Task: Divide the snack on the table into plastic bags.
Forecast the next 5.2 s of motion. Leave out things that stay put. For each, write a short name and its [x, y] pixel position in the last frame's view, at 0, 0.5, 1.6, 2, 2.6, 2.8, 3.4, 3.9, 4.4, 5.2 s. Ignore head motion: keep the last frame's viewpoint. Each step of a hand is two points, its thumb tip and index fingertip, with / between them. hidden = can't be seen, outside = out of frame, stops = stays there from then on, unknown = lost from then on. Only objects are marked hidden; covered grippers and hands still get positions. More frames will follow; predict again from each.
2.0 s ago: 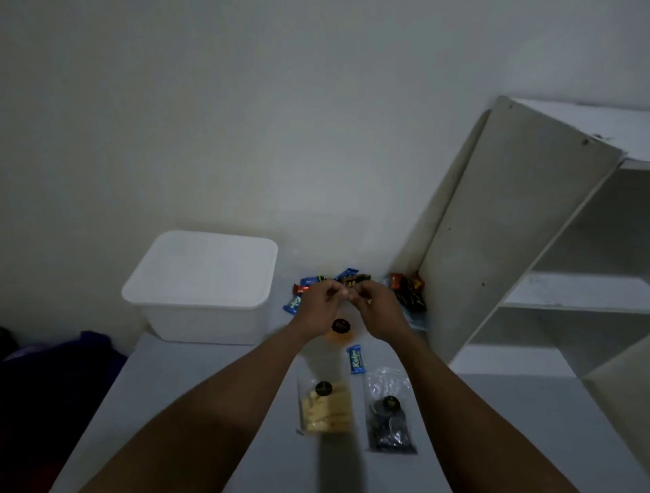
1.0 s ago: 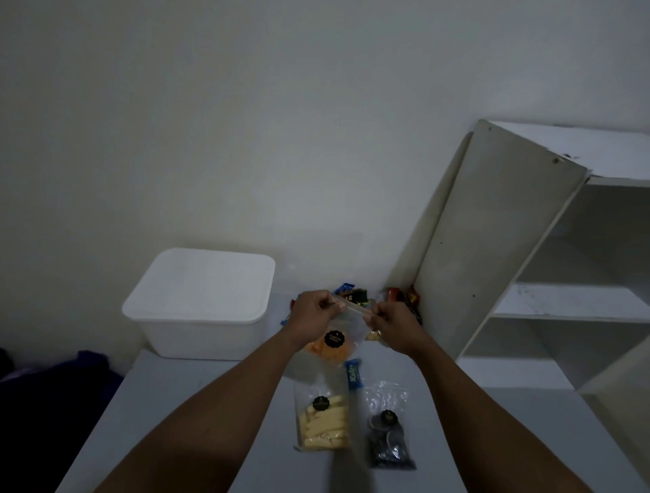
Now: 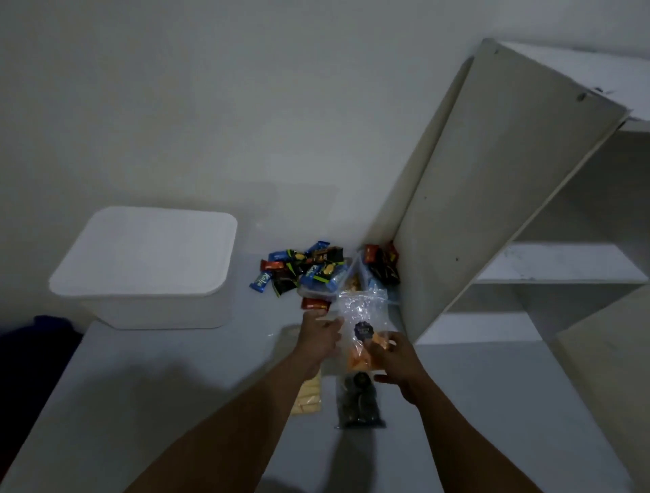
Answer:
zip bag of orange snacks: [363, 335] [401, 374] [396, 388] stops
zip bag of golden crackers: [353, 284] [353, 284] [348, 279] [352, 299] [344, 326] [343, 327] [343, 303] [309, 302] [299, 303] [292, 298]
clear tub of wrapped snacks: [326, 278] [326, 278] [326, 263] [329, 267] [323, 268] stops
left hand: [343, 321]/[334, 316] [394, 383]/[398, 375] [341, 308]/[332, 289] [342, 296]/[340, 302] [346, 317]/[336, 308] [345, 322]/[335, 311] [333, 290]/[332, 291] [305, 268]/[311, 269] [292, 266]/[298, 270] [289, 273]/[292, 272]
right hand: [364, 340]/[374, 337] [417, 365]/[423, 359] [345, 291]/[344, 281] [354, 307]/[354, 306] [363, 306]/[363, 308] [361, 305]/[366, 305] [362, 284]/[356, 292] [318, 280]/[319, 282] [304, 270]/[305, 276] [303, 272]/[301, 280]

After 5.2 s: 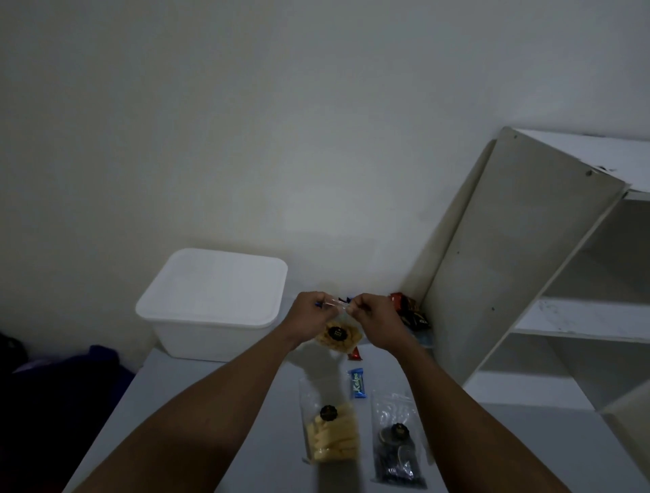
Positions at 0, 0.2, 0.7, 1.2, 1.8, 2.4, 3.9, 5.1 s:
zip bag of golden crackers: [339, 332] [332, 337] [334, 337] [340, 328] [336, 328] [336, 361] [383, 412] [388, 395]
left hand: [339, 308]/[341, 307] [333, 305]/[335, 307] [340, 300]/[339, 304] [340, 292]/[340, 295] [333, 294]/[340, 297] [327, 320]/[334, 324] [377, 396]/[369, 388] [389, 377]/[393, 377]
right hand: [351, 309]/[350, 315] [350, 309]/[350, 316] [352, 302]/[350, 312] [366, 296]/[363, 300] [338, 297]/[338, 301] [364, 344]/[370, 358] [387, 412]/[398, 391] [398, 370]/[396, 374]

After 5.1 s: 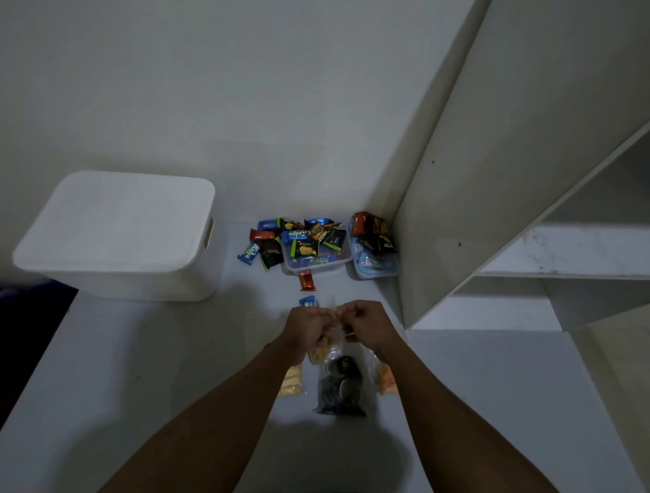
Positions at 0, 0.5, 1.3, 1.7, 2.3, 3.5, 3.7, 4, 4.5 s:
zip bag of golden crackers: [325, 344] [324, 344] [322, 342] [323, 338] [338, 314] [339, 300] stops
zip bag of dark cookies: [342, 381] [342, 381] [342, 381] [342, 381] [342, 381] [332, 361] [330, 348] stops
left hand: [331, 321]/[337, 321] [329, 322]/[332, 318] [329, 315]/[331, 313] [325, 315]/[326, 312] [335, 325]/[333, 319] [336, 302]/[336, 310] [335, 311]/[341, 315] [336, 317]/[340, 319] [334, 317]/[337, 316]
right hand: [341, 314]/[337, 319] [342, 335]/[334, 321] [343, 315]/[339, 322] [345, 321]/[337, 316] [360, 312]/[358, 302] [330, 333]/[335, 331] [340, 312]/[336, 326] [333, 329]/[339, 328] [338, 327]/[338, 333]

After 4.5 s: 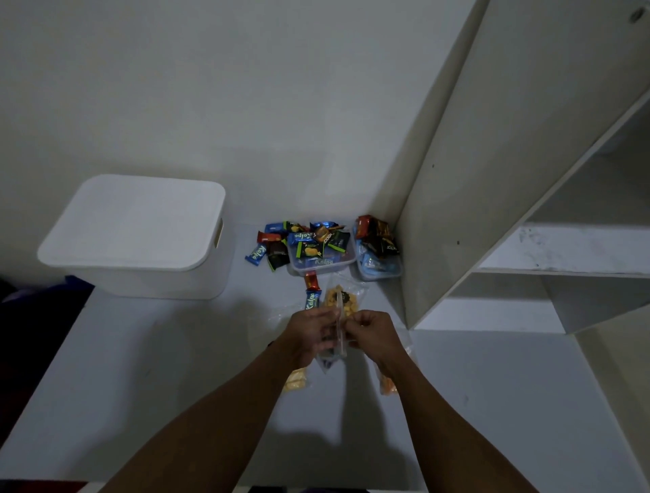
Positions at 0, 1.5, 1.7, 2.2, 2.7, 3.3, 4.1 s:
zip bag of orange snacks: [387, 378] [387, 378] [387, 378] [387, 357] [391, 361] [380, 336] [383, 340]
zip bag of dark cookies: [335, 342] [341, 333] [338, 334] [338, 323] [332, 328] stops
left hand: [338, 313]/[341, 313] [336, 307]/[329, 291] [331, 306]/[322, 298] [358, 345]/[357, 334] [386, 350]/[387, 352] [382, 326]/[383, 324] [383, 338]/[381, 322]
right hand: [342, 323]/[342, 329] [342, 353]/[337, 335] [354, 331]/[348, 334] [392, 342]/[392, 339] [399, 349]/[395, 353] [397, 328]/[391, 331] [389, 344]/[388, 326]

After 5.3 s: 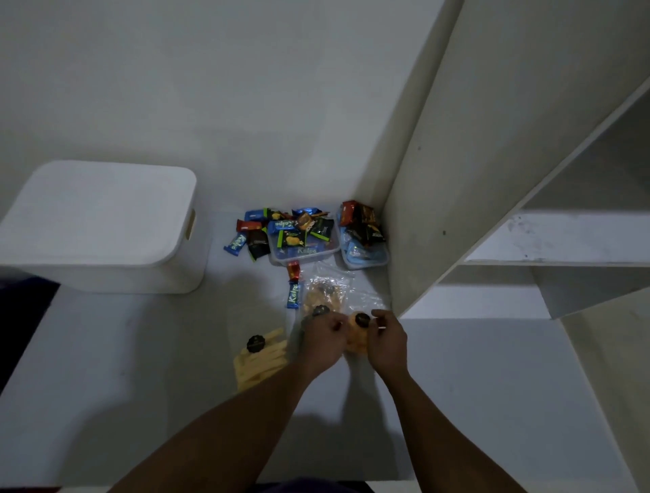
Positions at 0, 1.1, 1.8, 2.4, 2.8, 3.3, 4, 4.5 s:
zip bag of pale yellow sticks: [260, 356] [173, 321] [175, 327] [170, 341] [176, 340] [184, 339] [206, 354] [239, 356]
left hand: [344, 324]/[350, 325] [212, 254]/[221, 269] [218, 301]/[221, 296] [207, 300]/[212, 297] [205, 310]/[210, 288] [212, 293]/[209, 275] [218, 324]/[221, 297] [233, 349]/[237, 331]
right hand: [376, 321]/[370, 314] [222, 293]/[217, 279] [231, 295]/[226, 305] [220, 291]/[218, 302] [207, 316]/[212, 307] [217, 342]/[223, 313] [248, 336]/[241, 327] [269, 337]/[281, 315]

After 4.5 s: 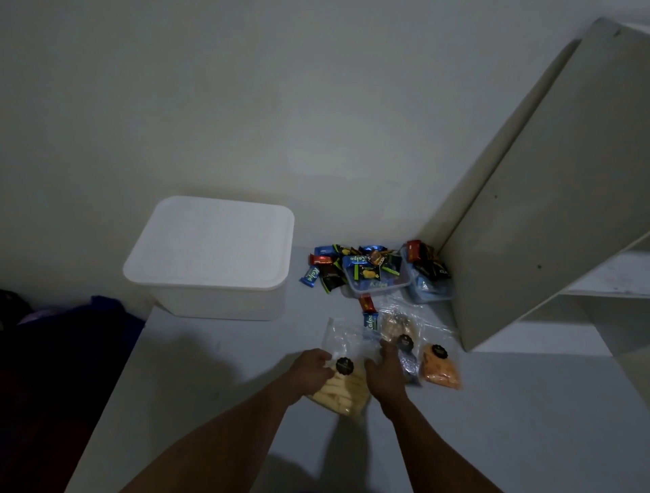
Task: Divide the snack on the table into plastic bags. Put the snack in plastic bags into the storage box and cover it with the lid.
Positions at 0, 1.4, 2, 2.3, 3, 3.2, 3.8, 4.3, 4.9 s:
white storage box lid: [213, 241] [213, 226] [212, 226] [215, 225] [181, 220] [171, 267] [189, 425] [180, 409] [178, 409]
left hand: [334, 372]/[330, 356] [256, 247]/[252, 235] [259, 259]/[249, 242] [186, 244]/[139, 243] [159, 265]/[73, 248] [146, 315]/[73, 298] [156, 480]/[107, 449] [150, 458]/[123, 419] [180, 429]/[163, 403]
right hand: [366, 362]/[372, 341] [260, 295]/[278, 261] [278, 229]/[277, 235] [269, 241]/[270, 219] [244, 261]/[274, 222] [237, 317]/[260, 260] [243, 486]/[276, 412] [230, 456]/[262, 411] [239, 438]/[267, 413]

